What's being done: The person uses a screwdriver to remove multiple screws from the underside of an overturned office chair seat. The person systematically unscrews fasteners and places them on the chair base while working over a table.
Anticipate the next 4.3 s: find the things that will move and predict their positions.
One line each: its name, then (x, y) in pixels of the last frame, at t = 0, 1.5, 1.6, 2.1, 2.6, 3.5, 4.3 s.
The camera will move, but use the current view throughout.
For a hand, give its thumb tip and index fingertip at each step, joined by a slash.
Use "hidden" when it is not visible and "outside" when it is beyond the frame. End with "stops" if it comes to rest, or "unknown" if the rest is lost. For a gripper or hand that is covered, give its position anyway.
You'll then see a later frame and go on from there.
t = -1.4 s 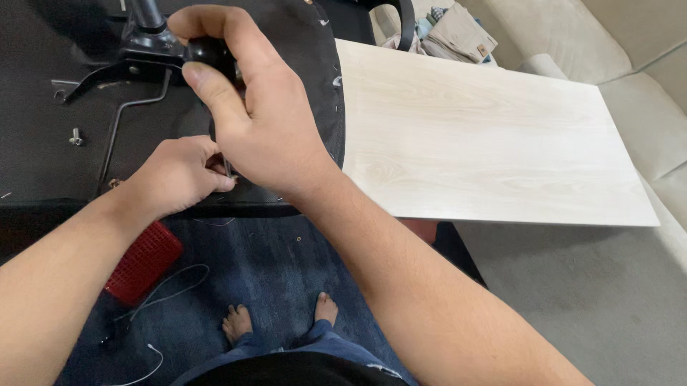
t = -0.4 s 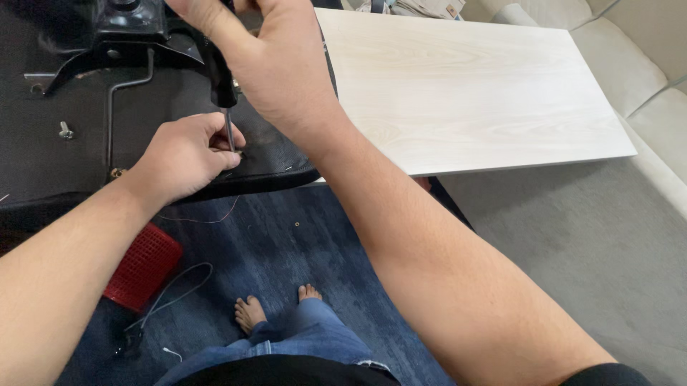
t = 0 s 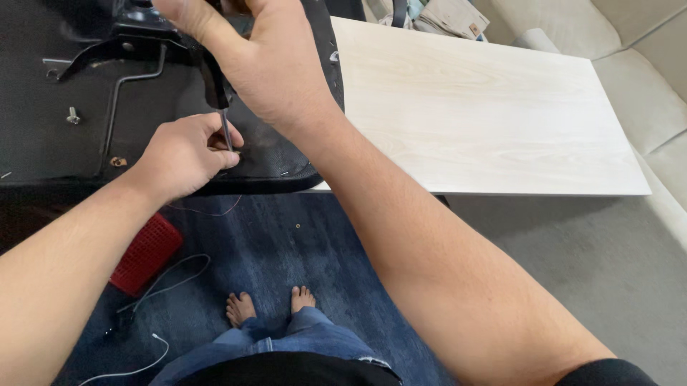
black-handled screwdriver: (216, 81) (212, 94) (211, 90) (203, 69) (209, 72) (213, 51) (210, 52)
left hand: (234, 159)/(233, 146) (245, 160)/(230, 151) (243, 159)/(230, 151) (243, 163)/(229, 153) (242, 165)/(230, 153) (246, 78)/(239, 62) (248, 77)/(233, 62)
right hand: (172, 2)/(186, 16) outside outside outside (195, 1)/outside outside outside

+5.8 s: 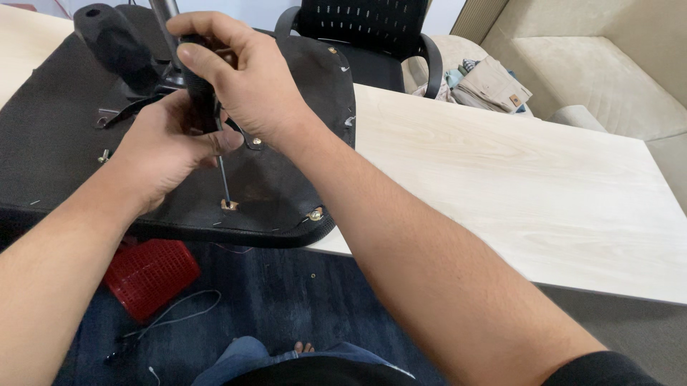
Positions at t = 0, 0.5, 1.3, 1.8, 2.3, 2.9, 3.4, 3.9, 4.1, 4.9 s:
left hand: (240, 138)/(230, 121) (243, 140)/(214, 124) (225, 119)/(224, 113) (224, 128)/(220, 115) (235, 139)/(235, 118) (244, 144)/(234, 137) (245, 155)/(216, 130) (243, 145)/(221, 123) (238, 138)/(229, 123) (238, 141)/(231, 128)
right hand: (176, 44)/(162, 16) (184, 45)/(174, 30) (190, 51)/(175, 24) (170, 49)/(151, 26) (176, 50)/(162, 32) (181, 60)/(159, 38) (178, 57)/(156, 47) (179, 54)/(170, 37) (188, 56)/(173, 41) (188, 53)/(170, 32)

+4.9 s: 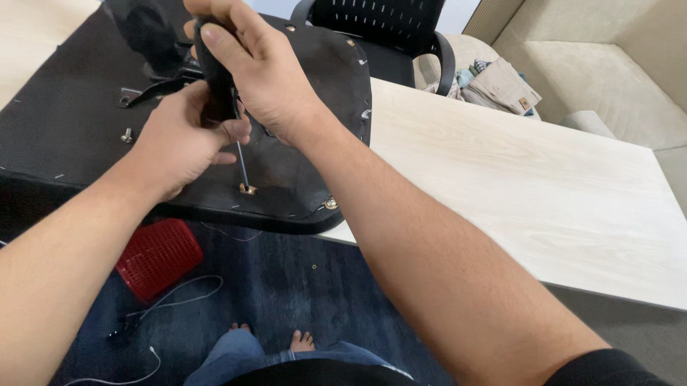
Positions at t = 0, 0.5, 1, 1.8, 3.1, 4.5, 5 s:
black-handled screwdriver: (224, 101) (227, 105) (226, 104) (220, 101) (221, 102) (214, 111) (220, 101)
left hand: (253, 125)/(246, 111) (265, 120)/(248, 107) (264, 122)/(245, 102) (251, 123)/(243, 107) (250, 133)/(234, 105) (256, 143)/(228, 124) (248, 130)/(240, 108)
right hand: (208, 30)/(191, 7) (198, 23)/(194, 23) (207, 30)/(188, 6) (190, 43)/(180, 7) (207, 25)/(174, 8) (181, 44)/(169, 25) (194, 43)/(182, 17)

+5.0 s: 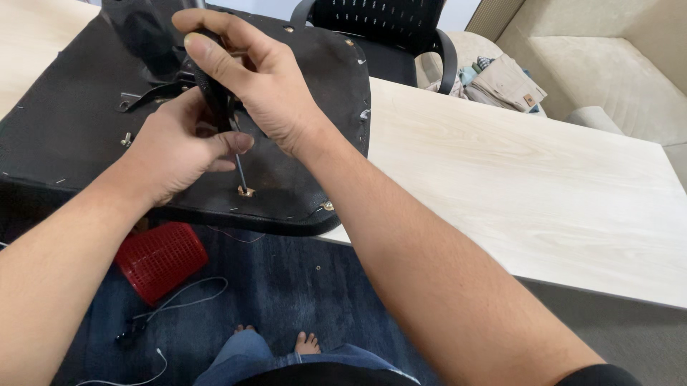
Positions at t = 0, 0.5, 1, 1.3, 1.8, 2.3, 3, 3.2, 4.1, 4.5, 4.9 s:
black-handled screwdriver: (221, 109) (228, 111) (228, 115) (229, 110) (220, 115) (214, 117) (220, 119) (219, 120) (228, 122) (244, 126) (241, 128)
left hand: (249, 137)/(241, 116) (263, 140)/(233, 115) (257, 142)/(235, 118) (254, 133)/(238, 114) (257, 136)/(249, 125) (258, 137)/(247, 138) (261, 138)/(246, 143) (257, 136)/(248, 135) (257, 143)/(245, 143) (246, 201)/(248, 193) (244, 200)/(244, 194)
right hand: (195, 54)/(183, 28) (197, 51)/(191, 30) (206, 42)/(197, 43) (201, 38)/(190, 24) (184, 48)/(177, 33) (177, 46)/(177, 54) (182, 52)/(187, 60) (180, 44)/(180, 52) (185, 65)/(212, 61) (240, 98)/(229, 90) (240, 113)/(220, 93)

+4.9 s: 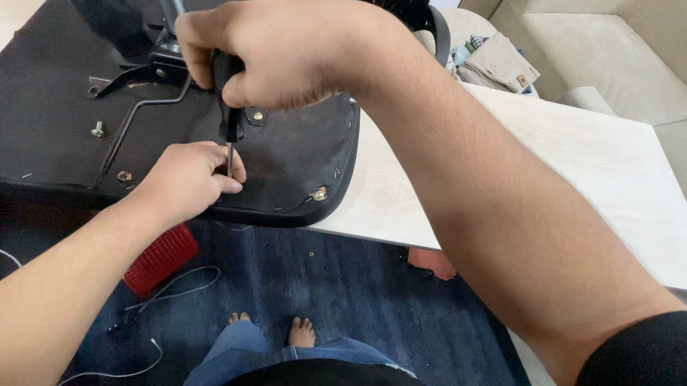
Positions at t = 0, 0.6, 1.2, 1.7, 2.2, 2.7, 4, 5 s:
black-handled screwdriver: (231, 112) (215, 108) (212, 95) (208, 106) (203, 108) (219, 104) (223, 120) (212, 136)
right hand: (231, 95)/(208, 72) (212, 74)/(180, 65) (218, 62)/(185, 52) (226, 87)/(199, 73) (163, 49)/(180, 68) (190, 52)/(199, 57) (215, 99)/(195, 92) (141, 82)/(150, 70)

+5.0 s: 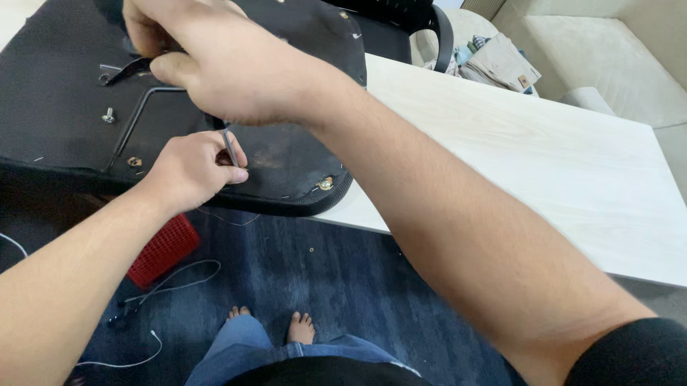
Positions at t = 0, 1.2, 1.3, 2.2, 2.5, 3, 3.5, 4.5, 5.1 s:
black-handled screwdriver: (218, 122) (221, 111) (221, 106) (222, 101) (215, 106) (221, 124) (220, 105) (239, 81) (235, 77)
left hand: (244, 175)/(240, 169) (249, 173)/(240, 169) (249, 173)/(242, 167) (245, 178)/(245, 162) (246, 170)/(243, 167) (246, 171)/(242, 168) (255, 163)/(242, 140) (236, 125)/(222, 90) (236, 124)/(228, 88)
right hand: (151, 63)/(160, 51) (173, 60)/(171, 27) (177, 51)/(175, 33) (190, 46)/(190, 49) (176, 43)/(181, 50) (159, 49)/(168, 49) (193, 45)/(194, 35) (193, 73)/(197, 47) (190, 62)/(184, 37)

